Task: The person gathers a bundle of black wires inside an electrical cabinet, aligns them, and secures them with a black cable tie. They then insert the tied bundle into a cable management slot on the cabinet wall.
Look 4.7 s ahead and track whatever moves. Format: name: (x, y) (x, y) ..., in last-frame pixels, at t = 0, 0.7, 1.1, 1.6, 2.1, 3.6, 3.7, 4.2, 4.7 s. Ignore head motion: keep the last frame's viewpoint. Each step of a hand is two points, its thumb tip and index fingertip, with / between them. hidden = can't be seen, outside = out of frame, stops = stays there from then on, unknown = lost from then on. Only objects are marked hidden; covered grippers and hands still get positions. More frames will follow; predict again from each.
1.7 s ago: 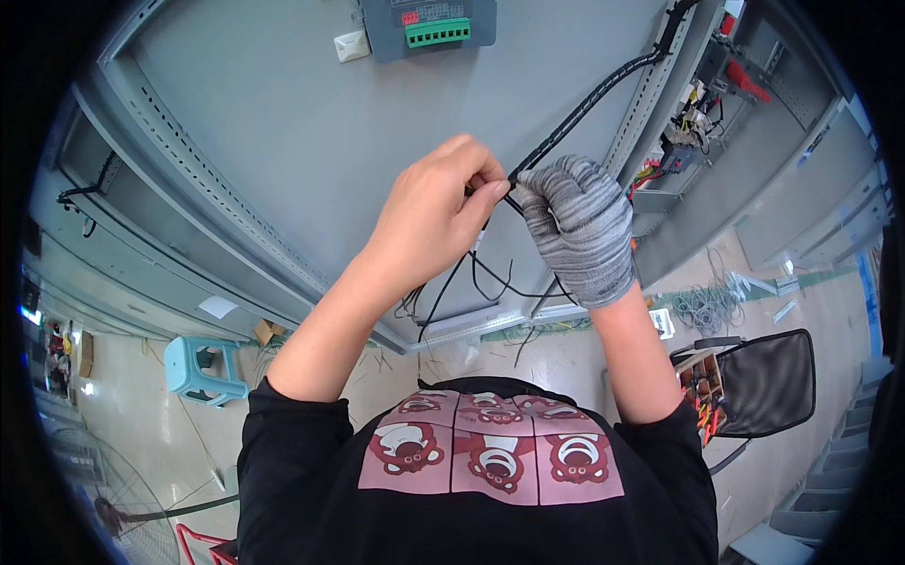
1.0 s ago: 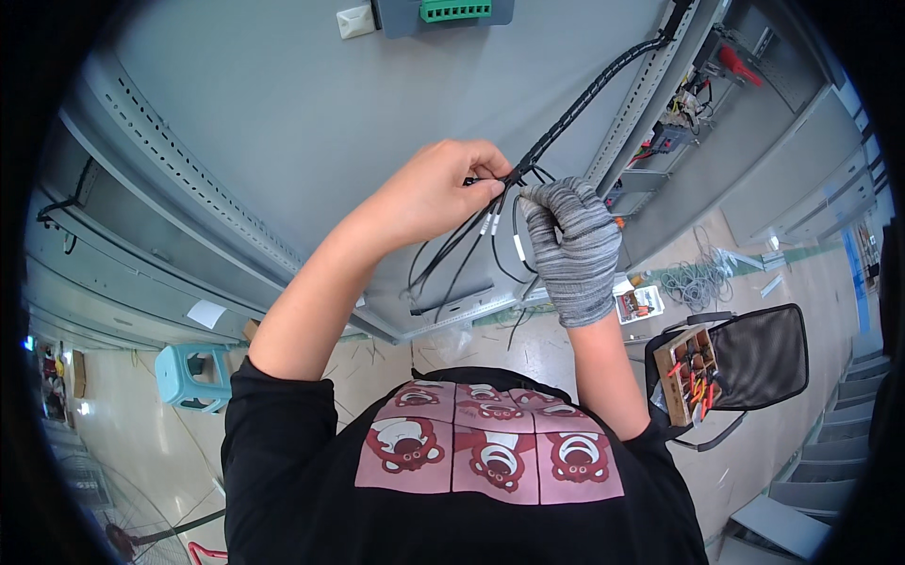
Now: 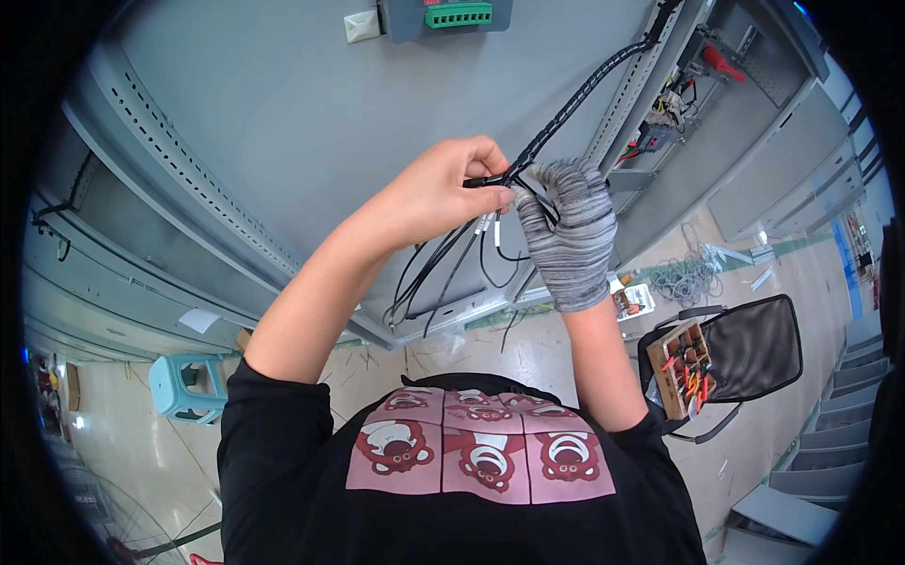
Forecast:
black spiral-wrapped wire bundle: (518, 168) (504, 153) (498, 155) (496, 147) (495, 139) (502, 158) stops
left hand: (515, 199)/(504, 189) (490, 181)/(484, 167) (483, 180)/(475, 163) (478, 172)/(476, 156) (462, 160)/(448, 153) (483, 175)/(480, 171) (483, 185)/(475, 179) (491, 168)/(485, 175) (496, 179)/(495, 182)
right hand: (529, 191)/(534, 171) (513, 181)/(514, 167) (501, 214)/(498, 195) (511, 173)/(536, 109) (484, 160)/(485, 130) (502, 176)/(503, 136) (504, 179)/(505, 140) (514, 182)/(512, 129) (518, 183)/(517, 135)

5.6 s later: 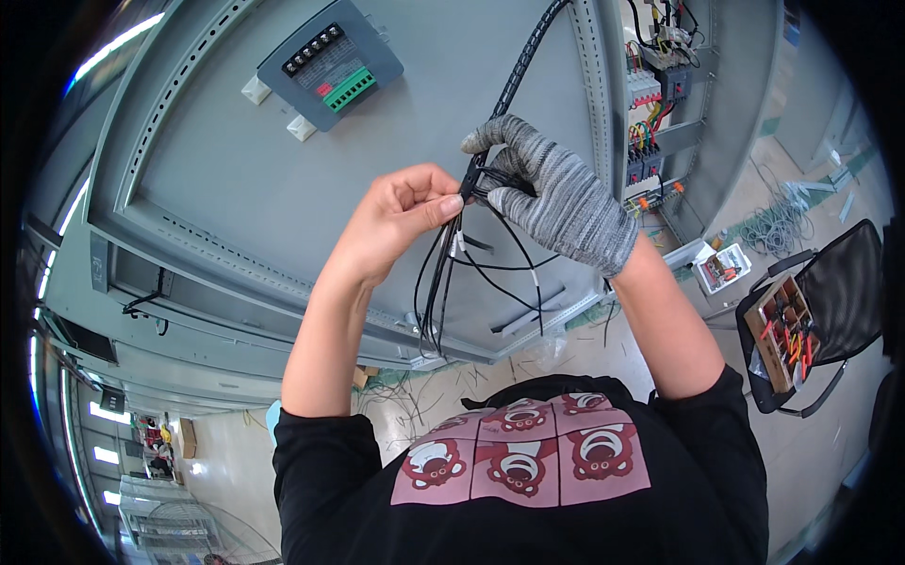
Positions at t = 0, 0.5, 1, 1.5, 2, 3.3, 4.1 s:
black spiral-wrapped wire bundle: (472, 177) (484, 179) (486, 175) (506, 189) (492, 181) stops
left hand: (465, 201)/(461, 203) (480, 204)/(485, 209) (478, 217)/(492, 203) (498, 206)/(494, 212) (497, 212)/(470, 216) (493, 208)/(475, 208) (478, 223)/(481, 198)
right hand: (489, 189)/(474, 153) (505, 206)/(481, 161) (505, 199)/(482, 147) (520, 202)/(504, 162) (532, 184)/(520, 143) (497, 237)/(499, 207) (513, 218)/(509, 197)

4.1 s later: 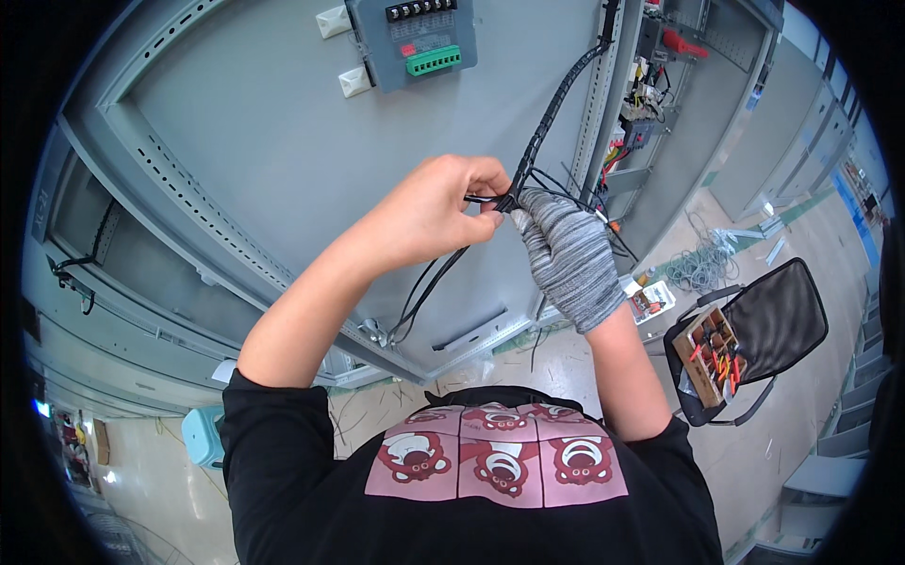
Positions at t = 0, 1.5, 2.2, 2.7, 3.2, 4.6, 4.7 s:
black spiral-wrapped wire bundle: (518, 184) (459, 147) (425, 86) (432, 98) (430, 104) (440, 107) (440, 107)
left hand: (495, 219)/(498, 197) (423, 188)/(415, 170) (381, 110)/(372, 107) (388, 127)/(385, 121) (390, 140)/(386, 127) (397, 133)/(405, 119) (395, 133)/(403, 118)
right hand: (522, 221)/(519, 202) (453, 183)/(450, 178) (457, 94)/(455, 95) (427, 111)/(417, 118) (432, 116)/(424, 123) (448, 126)/(442, 120) (450, 124)/(445, 118)

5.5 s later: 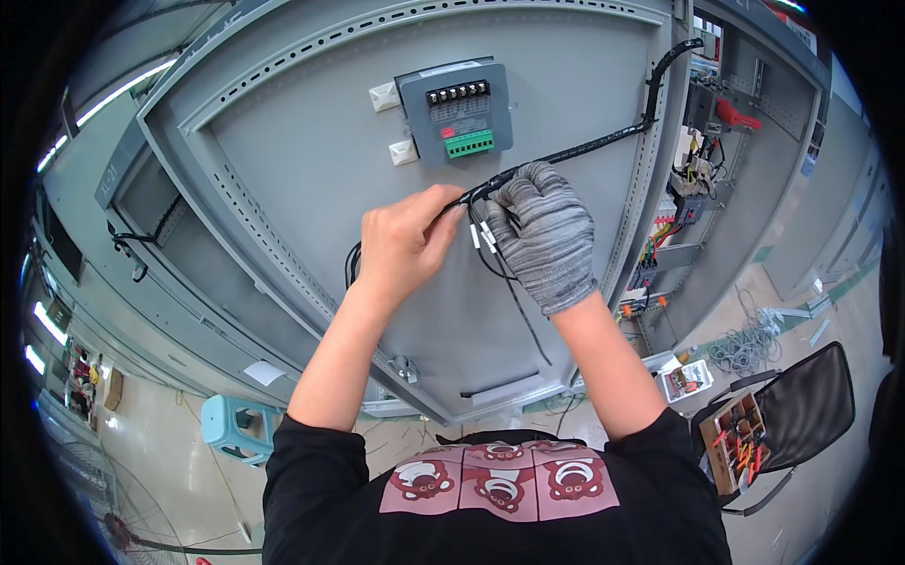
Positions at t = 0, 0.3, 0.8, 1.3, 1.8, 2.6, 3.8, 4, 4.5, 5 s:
black spiral-wrapped wire bundle: (492, 185) (485, 179) (487, 159) (487, 188) (507, 221) (507, 241) (526, 251) stops
left hand: (452, 209)/(458, 196) (449, 203)/(453, 190) (448, 188)/(449, 177) (454, 215)/(453, 207) (464, 250)/(468, 234) (464, 271)/(460, 269) (475, 321)/(459, 318) (472, 317)/(461, 306) (469, 315)/(471, 296) (468, 320)/(471, 311)
right hand: (499, 204)/(506, 195) (484, 216)/(496, 201) (487, 193)/(491, 185) (479, 247)/(490, 229) (488, 238)/(478, 228) (488, 267)/(482, 255) (494, 278)/(492, 281) (483, 293)/(483, 279) (486, 296)/(485, 284) (479, 300)/(473, 291)

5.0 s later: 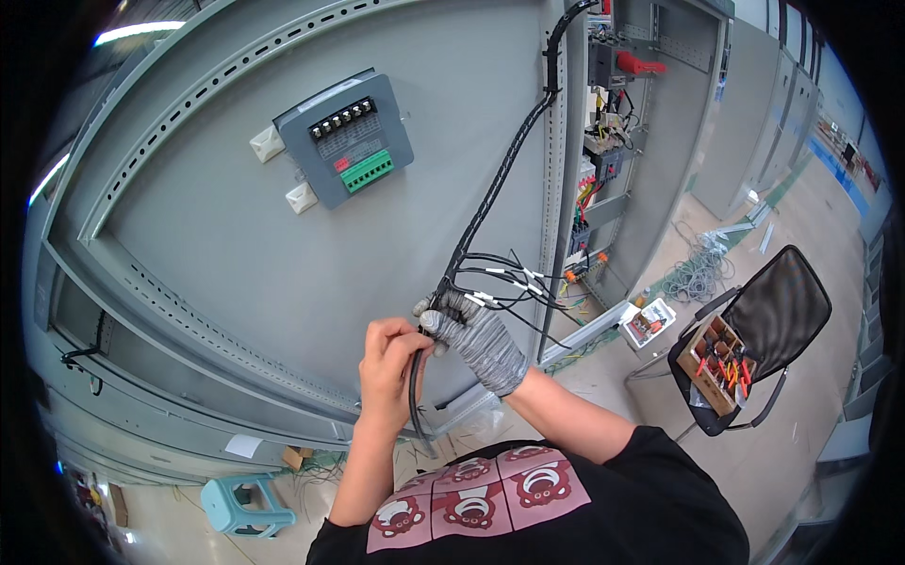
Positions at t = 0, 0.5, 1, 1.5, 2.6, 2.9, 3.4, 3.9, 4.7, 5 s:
black spiral-wrapped wire bundle: (460, 254) (461, 266) (432, 259) (354, 197) (475, 276) (492, 287) (509, 295) (501, 291) (502, 276) (500, 275)
left hand: (418, 347)/(418, 338) (392, 332)/(386, 324) (379, 323)/(382, 305) (211, 276)/(202, 248) (448, 334)/(468, 320) (472, 320)/(474, 318) (455, 336)/(437, 328) (493, 305)/(491, 310) (494, 296)/(495, 288) (499, 301)/(497, 290)
right hand: (423, 323)/(415, 315) (436, 329)/(436, 328) (399, 307)/(401, 306) (306, 202)/(288, 211) (454, 351)/(458, 349) (495, 331)/(491, 314) (506, 335)/(514, 323) (513, 348)/(507, 327) (517, 300)/(513, 287) (517, 300)/(514, 285)

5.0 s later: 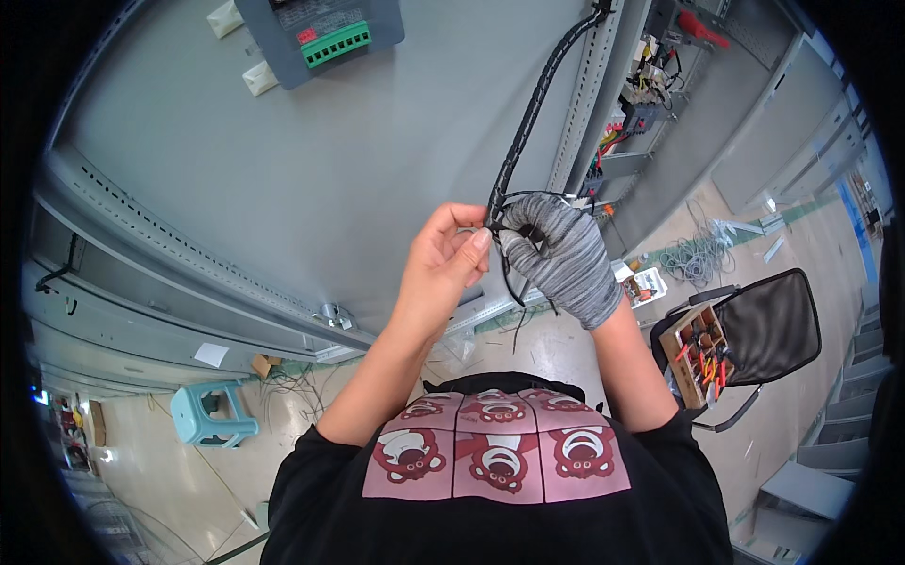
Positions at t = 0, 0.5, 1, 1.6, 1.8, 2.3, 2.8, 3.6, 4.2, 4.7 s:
black spiral-wrapped wire bundle: (496, 202) (491, 203) (486, 204) (480, 213) (471, 213) (481, 206) (479, 205) (492, 201) (497, 207) (503, 201)
left hand: (489, 232)/(489, 219) (478, 225)/(482, 212) (469, 225)/(474, 209) (464, 230)/(471, 213) (455, 230)/(461, 212) (465, 229)/(467, 215) (461, 219)/(470, 213) (488, 224)/(482, 223) (495, 226)/(491, 226) (470, 213)/(466, 211)
right hand: (510, 235)/(510, 217) (507, 245)/(507, 226) (502, 268)/(502, 242) (469, 305)/(468, 265) (461, 307)/(460, 264) (491, 287)/(486, 265) (513, 247)/(514, 230) (502, 244)/(494, 225) (493, 242)/(494, 227) (506, 234)/(510, 221)

